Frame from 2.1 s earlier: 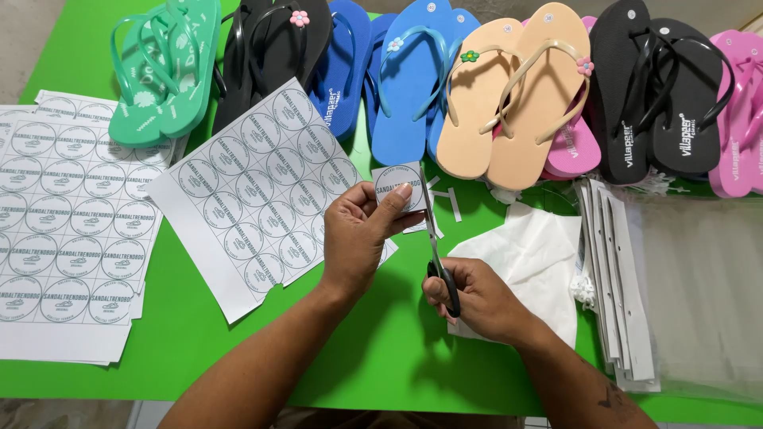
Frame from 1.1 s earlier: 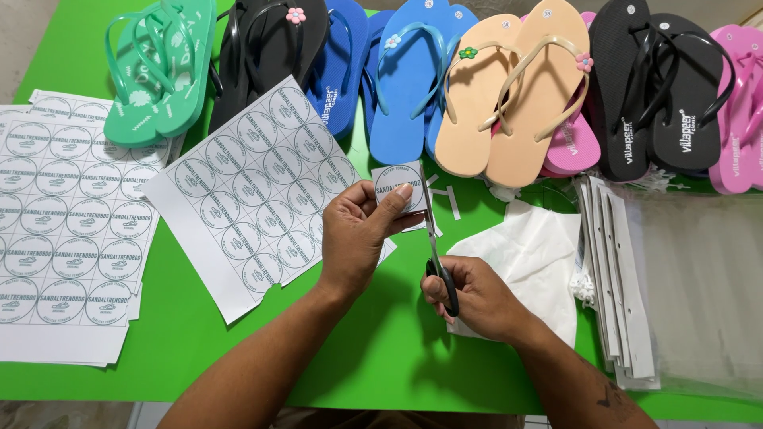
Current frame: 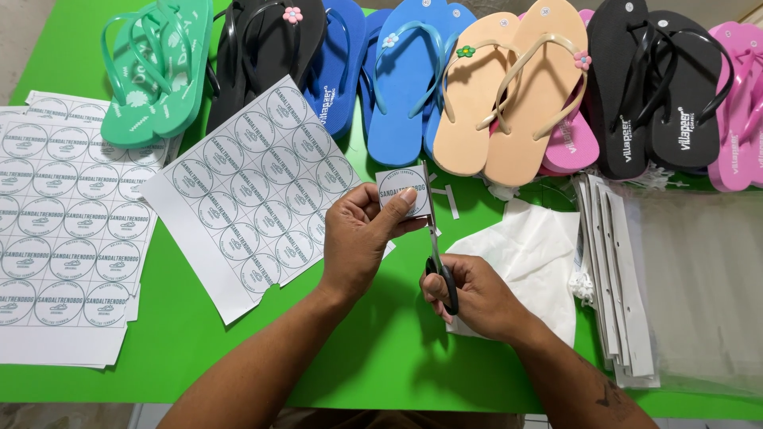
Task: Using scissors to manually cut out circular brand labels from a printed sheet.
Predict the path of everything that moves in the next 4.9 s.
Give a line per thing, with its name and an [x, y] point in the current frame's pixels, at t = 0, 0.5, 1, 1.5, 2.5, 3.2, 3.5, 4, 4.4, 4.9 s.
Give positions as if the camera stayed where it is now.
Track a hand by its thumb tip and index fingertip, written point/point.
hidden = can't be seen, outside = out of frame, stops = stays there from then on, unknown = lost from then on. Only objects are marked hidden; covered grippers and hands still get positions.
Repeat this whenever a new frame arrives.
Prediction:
black-handled scissors: [438, 260] [505, 217] [522, 213] [534, 210] [503, 207] [511, 210] [529, 213] [512, 205] [512, 215] [514, 216]
square paper label with round logo: [403, 192] [412, 189] [424, 198] [426, 212] stops
square paper label with round logo: [387, 249] [387, 249] [387, 249] [387, 249] [397, 238] [432, 251] [438, 241] [425, 210] [434, 214] [441, 226]
left hand: [409, 194]/[402, 205] [413, 193]/[411, 205] [414, 201]/[399, 177] [407, 199]/[386, 185] [398, 241]/[397, 212] [436, 251]/[430, 212] [450, 249]/[444, 243] [438, 214]/[430, 214] [443, 217]/[431, 218] [459, 231]/[449, 232]
right hand: [422, 275]/[430, 297] [468, 227]/[458, 241] [479, 218]/[471, 223] [489, 217]/[476, 224] [469, 224]/[465, 235] [459, 231]/[487, 216] [467, 224]/[498, 211] [486, 221]/[458, 226] [447, 242]/[451, 232] [455, 239]/[457, 238]

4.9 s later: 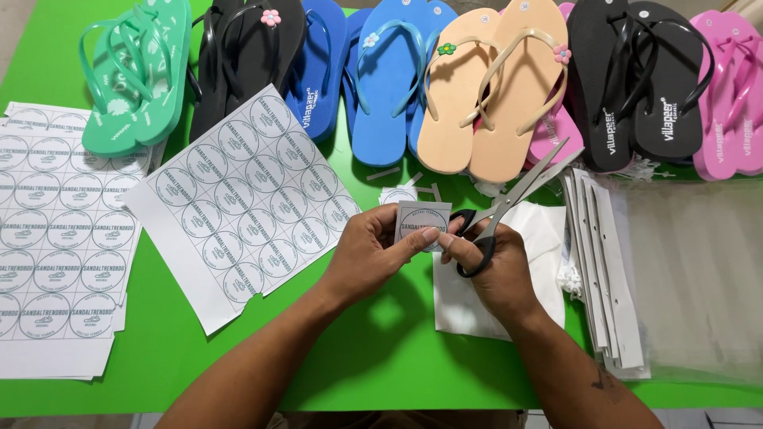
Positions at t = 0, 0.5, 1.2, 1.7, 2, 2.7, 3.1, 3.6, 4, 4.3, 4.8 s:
black-handled scissors: [498, 212] [436, 243] [422, 255] stops
square paper label with round logo: [422, 225] [370, 181] [375, 184] [373, 184] [373, 184] [372, 184] [371, 183] [368, 186] [376, 196] stops
left hand: [442, 229]/[433, 230] [388, 180]/[381, 182] [392, 183]/[386, 189] [392, 181]/[384, 188] [392, 181]/[384, 188] [391, 180]/[383, 185] [388, 181]/[381, 185] [383, 177]/[377, 184] [389, 185]/[385, 190] stops
right hand: [441, 237]/[443, 236] [423, 274]/[420, 283] [413, 277]/[414, 301] [412, 275]/[416, 302] [413, 278]/[418, 303] [411, 277]/[420, 302] stops

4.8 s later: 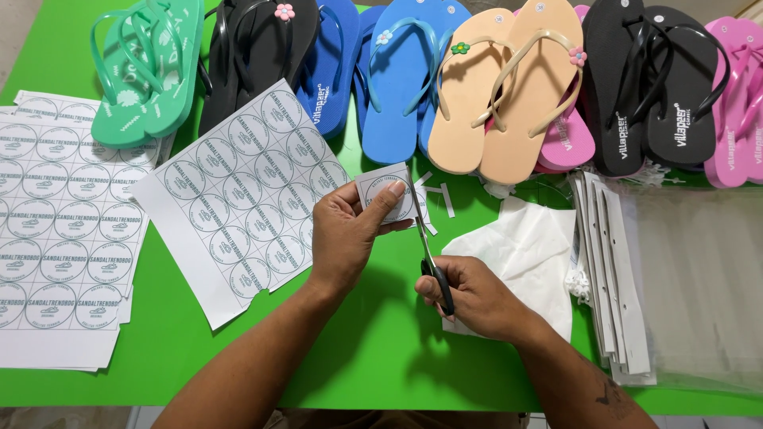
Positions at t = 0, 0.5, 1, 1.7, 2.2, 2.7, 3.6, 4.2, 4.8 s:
black-handled scissors: [428, 256] [429, 255] [434, 255] [496, 212] [520, 213] [532, 212] [430, 264] stops
square paper label with round logo: [386, 195] [390, 195] [399, 205] [401, 206] [427, 224] [429, 209] [394, 183] stops
left hand: [401, 185]/[396, 188] [406, 187]/[400, 189] [415, 198]/[409, 198] [417, 200]/[412, 201] [440, 229]/[429, 230] [432, 211]/[423, 221] [397, 183]/[391, 198] [397, 189]/[390, 203] [398, 190]/[392, 203]
right hand: [415, 276]/[427, 301] [417, 278]/[427, 301] [422, 271]/[429, 298] [484, 227]/[452, 244] [454, 231]/[486, 215] [463, 222]/[482, 215] [418, 286]/[426, 310] stops

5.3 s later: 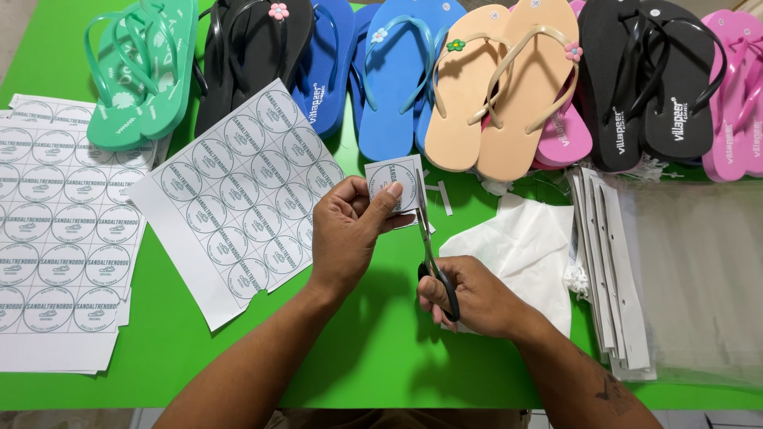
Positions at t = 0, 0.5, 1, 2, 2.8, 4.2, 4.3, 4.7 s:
black-handled scissors: [429, 257] [429, 256] [428, 256] [423, 260] [424, 260] [505, 210] [522, 211] [525, 213]
square paper label with round logo: [393, 185] [392, 183] [391, 183] [381, 191] [384, 197] [394, 203] [398, 207] [425, 234]
left hand: [394, 187]/[388, 200] [389, 186]/[383, 200] [388, 186]/[383, 201] [390, 179]/[388, 189] [396, 185]/[391, 193] [408, 189]/[403, 200] [414, 196]/[409, 204] [437, 249]/[430, 239]
right hand: [416, 278]/[425, 307] [413, 277]/[427, 308] [413, 276]/[428, 309] [405, 285]/[425, 308] [408, 282]/[425, 307] [469, 212]/[457, 242] [473, 209]/[458, 223] [452, 225]/[479, 209]

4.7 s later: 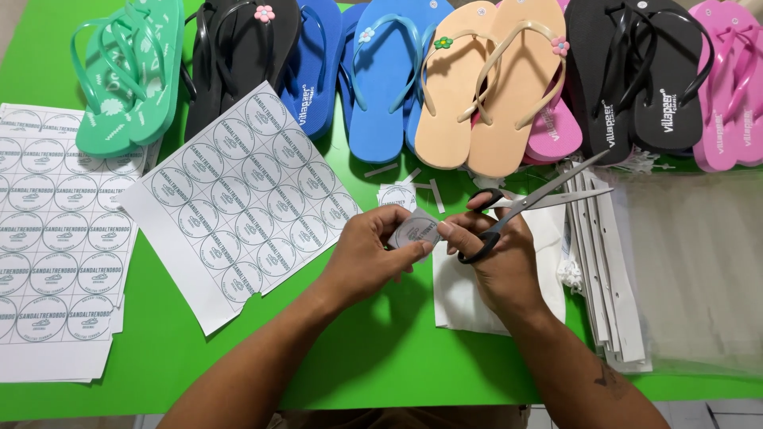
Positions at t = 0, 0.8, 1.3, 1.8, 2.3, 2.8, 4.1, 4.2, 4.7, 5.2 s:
black-handled scissors: [515, 209] [559, 211] [563, 210] [548, 215] [514, 215] [460, 218] [425, 255] stops
square paper label with round logo: [416, 232] [453, 200] [455, 200] [444, 198] [420, 215] [385, 179] stops
left hand: [428, 247]/[421, 237] [391, 234]/[418, 200] [408, 242]/[409, 192] [443, 230]/[426, 223] [428, 217]/[418, 224] [388, 183]/[383, 196] stops
right hand: [443, 222]/[470, 205] [482, 200]/[511, 192] [485, 199]/[513, 192] [469, 206]/[498, 199] [440, 226]/[468, 209] [443, 243]/[421, 249] [409, 273]/[419, 300] stops

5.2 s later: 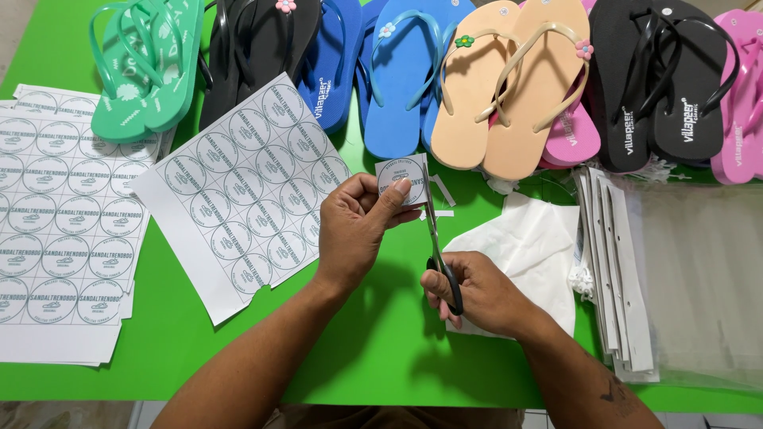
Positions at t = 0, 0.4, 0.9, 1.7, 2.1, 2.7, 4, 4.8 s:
black-handled scissors: [436, 254] [436, 253] [433, 255] [431, 256] [431, 256] [434, 255] [535, 219] [532, 220]
square paper label with round logo: [401, 180] [399, 180] [393, 186] [390, 189] [391, 189] [395, 193] [442, 211] [438, 230]
left hand: [402, 184]/[397, 198] [402, 183]/[395, 197] [397, 180]/[392, 190] [399, 178]/[395, 188] [400, 179]/[397, 189] [404, 184]/[400, 194] [437, 202]/[443, 211] [431, 222]/[424, 219]
right hand: [419, 272]/[430, 301] [418, 271]/[432, 303] [413, 276]/[431, 305] [411, 280]/[430, 307] [411, 280]/[431, 305] [413, 278]/[433, 305] [456, 240]/[478, 212] [458, 224]/[492, 207]

